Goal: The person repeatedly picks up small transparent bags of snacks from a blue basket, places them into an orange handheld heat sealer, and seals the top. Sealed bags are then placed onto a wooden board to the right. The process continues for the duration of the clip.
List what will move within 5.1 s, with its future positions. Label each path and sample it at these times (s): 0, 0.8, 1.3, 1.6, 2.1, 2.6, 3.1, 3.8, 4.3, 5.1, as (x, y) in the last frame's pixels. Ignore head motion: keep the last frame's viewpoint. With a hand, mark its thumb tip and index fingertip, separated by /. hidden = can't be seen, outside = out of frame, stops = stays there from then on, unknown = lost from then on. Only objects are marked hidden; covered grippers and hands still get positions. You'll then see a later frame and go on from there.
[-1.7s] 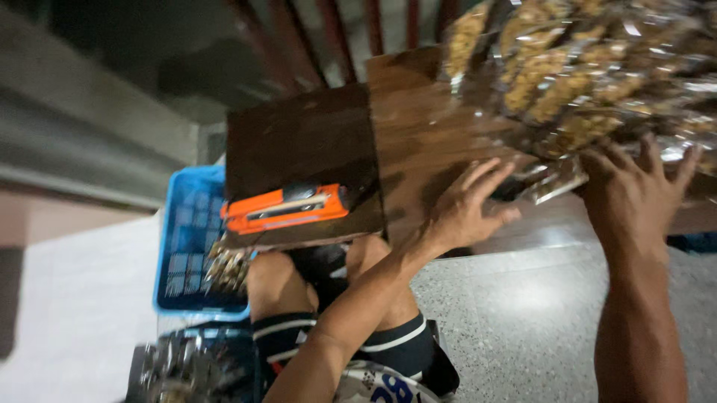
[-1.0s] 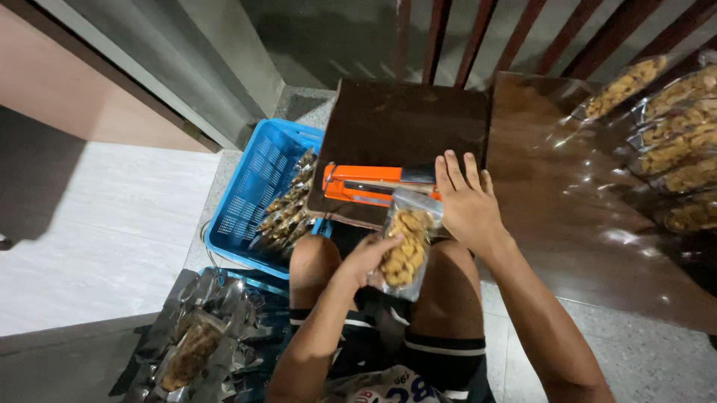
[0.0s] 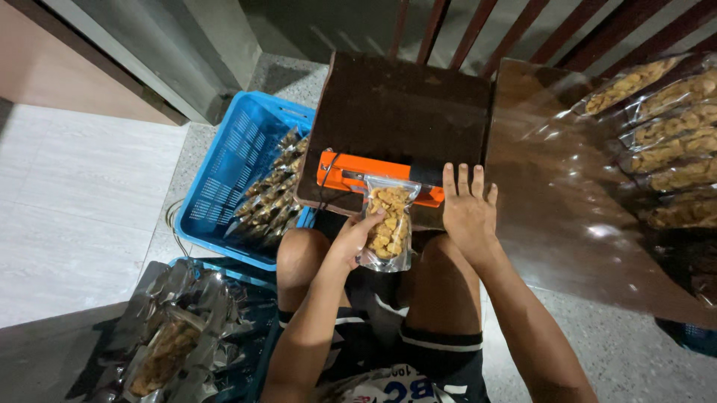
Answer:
clear snack bag: (388, 223) (386, 223) (385, 226) (392, 259) (389, 262) (390, 220) (393, 221) (394, 231) (334, 230) (248, 138)
left hand: (383, 211)/(392, 215) (381, 213)/(389, 218) (381, 217)/(389, 222) (379, 250)/(392, 249) (377, 252)/(387, 254) (387, 208)/(393, 210) (389, 209)/(394, 209) (390, 226)/(383, 225) (327, 253)/(318, 203) (243, 142)/(240, 125)
right hand: (453, 197)/(451, 165) (452, 200)/(449, 166) (458, 202)/(450, 163) (463, 204)/(462, 161) (454, 196)/(454, 165) (465, 208)/(458, 170) (463, 205)/(459, 174) (455, 209)/(461, 171) (367, 215)/(359, 201) (309, 158)/(302, 134)

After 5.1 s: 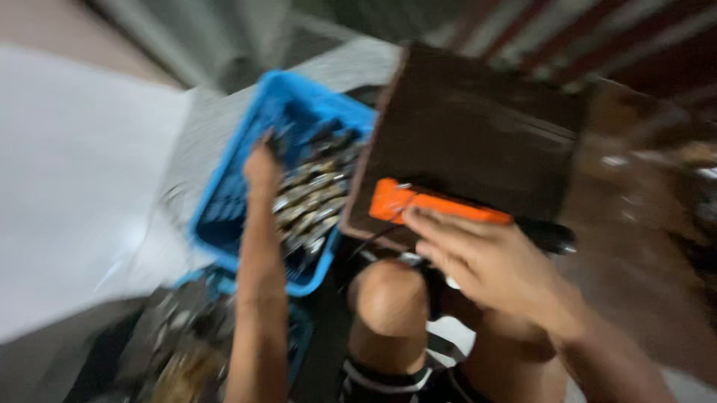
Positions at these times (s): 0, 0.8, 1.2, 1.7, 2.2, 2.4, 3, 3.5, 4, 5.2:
orange heat sealer: (443, 213) (443, 213) (443, 213) (443, 213) (443, 213) (468, 213) (461, 210) (461, 208) (462, 210) (459, 218)
clear snack bag: hidden hidden hidden outside (520, 310) (486, 279) (482, 274) (479, 274) (479, 272) (497, 366)
left hand: (274, 148)/(271, 127) (515, 212)/(514, 214) outside (714, 360)/outside (521, 315)/(519, 295) (481, 278)/(492, 271) (476, 273)/(488, 263) (473, 274)/(486, 262) (475, 273)/(484, 260) (473, 370)/(490, 351)
right hand: (424, 252)/(413, 215) outside outside outside (669, 297)/(679, 255) (613, 276)/(613, 231) (583, 265)/(586, 225) (580, 258)/(575, 220) (574, 256)/(571, 217) (578, 336)/(560, 295)

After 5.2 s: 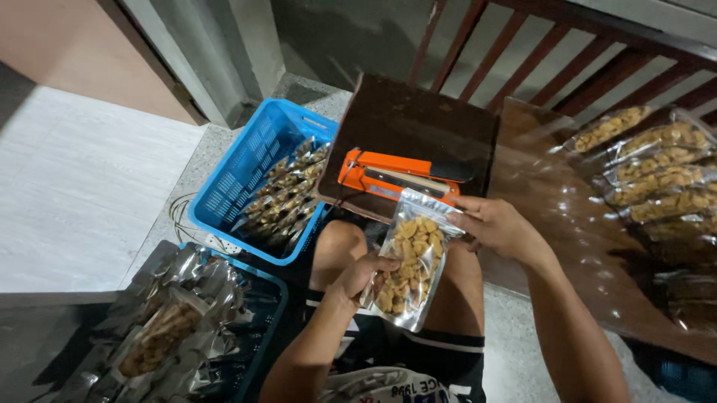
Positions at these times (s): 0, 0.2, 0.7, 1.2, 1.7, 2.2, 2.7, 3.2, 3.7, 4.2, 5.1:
clear snack bag: (411, 260) (400, 257) (280, 142) (284, 134) hidden hidden hidden hidden hidden hidden hidden
clear snack bag: hidden hidden hidden hidden hidden hidden (578, 226) (423, 225) (419, 216) stops
left hand: (395, 266)/(411, 259) (385, 264)/(400, 247) (279, 149)/(277, 134) (284, 146)/(278, 125) (294, 116)/(292, 113) (512, 143)/(519, 136) (549, 257)/(548, 208) (413, 227)/(417, 218) (411, 215)/(417, 210) stops
right hand: (456, 217)/(449, 200) (437, 208)/(432, 200) (296, 130)/(283, 114) (406, 159)/(397, 141) (605, 171)/(605, 161) (716, 181)/(707, 178) (641, 213)/(625, 187) (501, 189)/(493, 153) (488, 194)/(483, 162) (485, 196)/(479, 164) (486, 198)/(479, 168)

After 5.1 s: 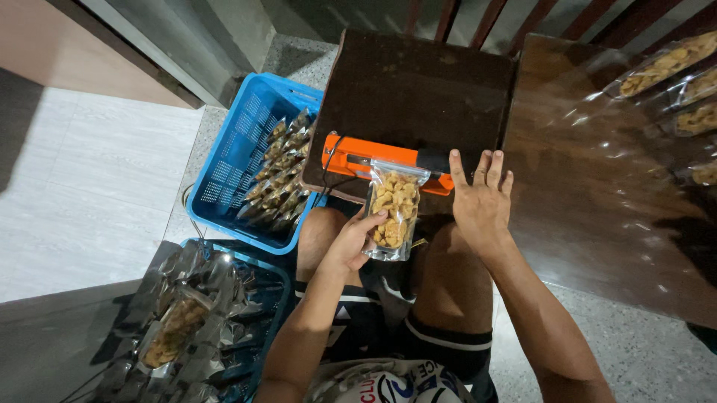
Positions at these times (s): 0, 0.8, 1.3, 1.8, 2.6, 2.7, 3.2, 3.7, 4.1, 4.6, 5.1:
orange heat sealer: (388, 165) (377, 148) (377, 148) (377, 148) (377, 148) (377, 148) (377, 148) (377, 148) (377, 148) (377, 148) (393, 158)
clear snack bag: (394, 209) (390, 263) (307, 219) (234, 98) (274, 105) (273, 95) hidden hidden hidden hidden hidden
clear snack bag: hidden hidden hidden hidden hidden hidden hidden outside outside (517, 230) (396, 205)
left hand: (383, 213)/(390, 201) (359, 284)/(384, 254) (291, 213)/(270, 167) (233, 92)/(231, 83) (280, 105)/(278, 91) (274, 92)/(270, 72) (522, 144)/(532, 105) (706, 229)/outside (691, 228)/(713, 194) (518, 251)/(526, 204) (393, 196)/(410, 198)
right hand: (466, 187)/(457, 153) (447, 207)/(443, 181) (309, 201)/(299, 193) (296, 110)/(285, 88) (448, 135)/(446, 108) (462, 132)/(460, 102) (566, 172)/(579, 132) outside outside (570, 200)/(558, 167) (476, 177)/(464, 137)

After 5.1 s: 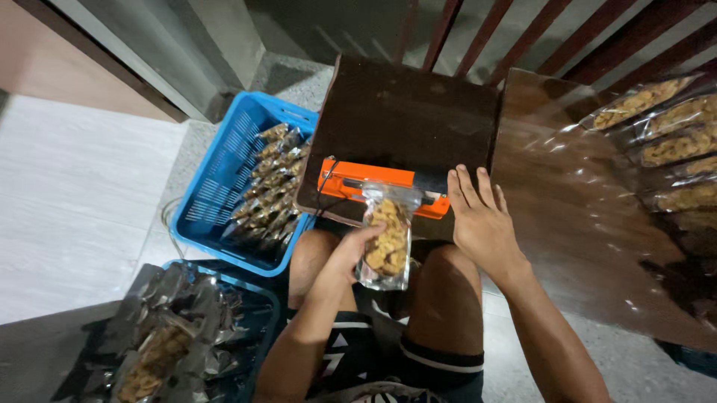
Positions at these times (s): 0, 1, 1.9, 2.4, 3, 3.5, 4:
clear snack bag: (388, 235) (383, 230) (382, 231) (383, 231) (392, 284) (272, 261) (192, 199)
left hand: (384, 227)/(400, 228) (380, 215)/(397, 213) (378, 215)/(395, 214) (379, 216)/(396, 217) (378, 269)/(400, 260) (271, 269)/(252, 219) (189, 201)/(187, 186)
right hand: (465, 210)/(454, 173) (463, 218)/(452, 180) (460, 212)/(448, 182) (459, 222)/(450, 181) (442, 230)/(439, 207) (296, 244)/(282, 234) (232, 206)/(226, 189)

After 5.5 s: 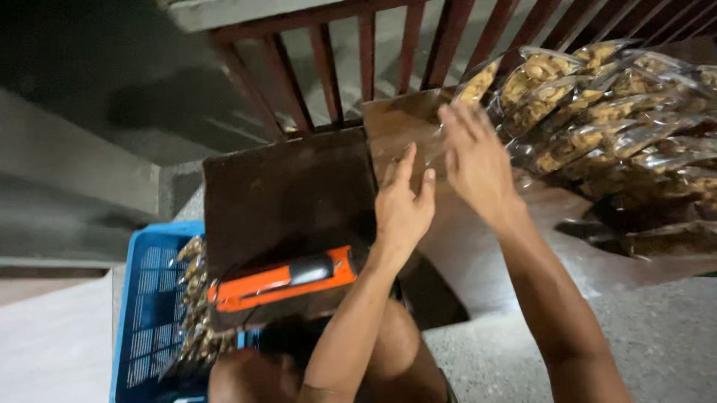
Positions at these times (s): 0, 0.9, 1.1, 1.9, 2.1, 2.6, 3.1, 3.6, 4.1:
orange heat sealer: (283, 280) (283, 280) (283, 280) (299, 275) (303, 271) (307, 267) stops
clear snack bag: (477, 85) (425, 248) (369, 325) (332, 302) (331, 301) (332, 302) (332, 302) (343, 338) (337, 367)
left hand: (431, 172)/(410, 142) (426, 289)/(406, 221) (355, 347)/(350, 310) (296, 312)/(314, 294) (295, 312)/(314, 296) (297, 313)/(317, 299) (299, 315)/(315, 297) (302, 365)/(327, 349) outside/(300, 385)
right hand: (455, 146)/(446, 109) (447, 229)/(427, 216) (356, 286)/(328, 264) (365, 276)/(343, 248) (367, 271)/(346, 246) (372, 267)/(350, 242) (375, 272)/(351, 243) (367, 288)/(339, 250) (293, 375)/(291, 353)

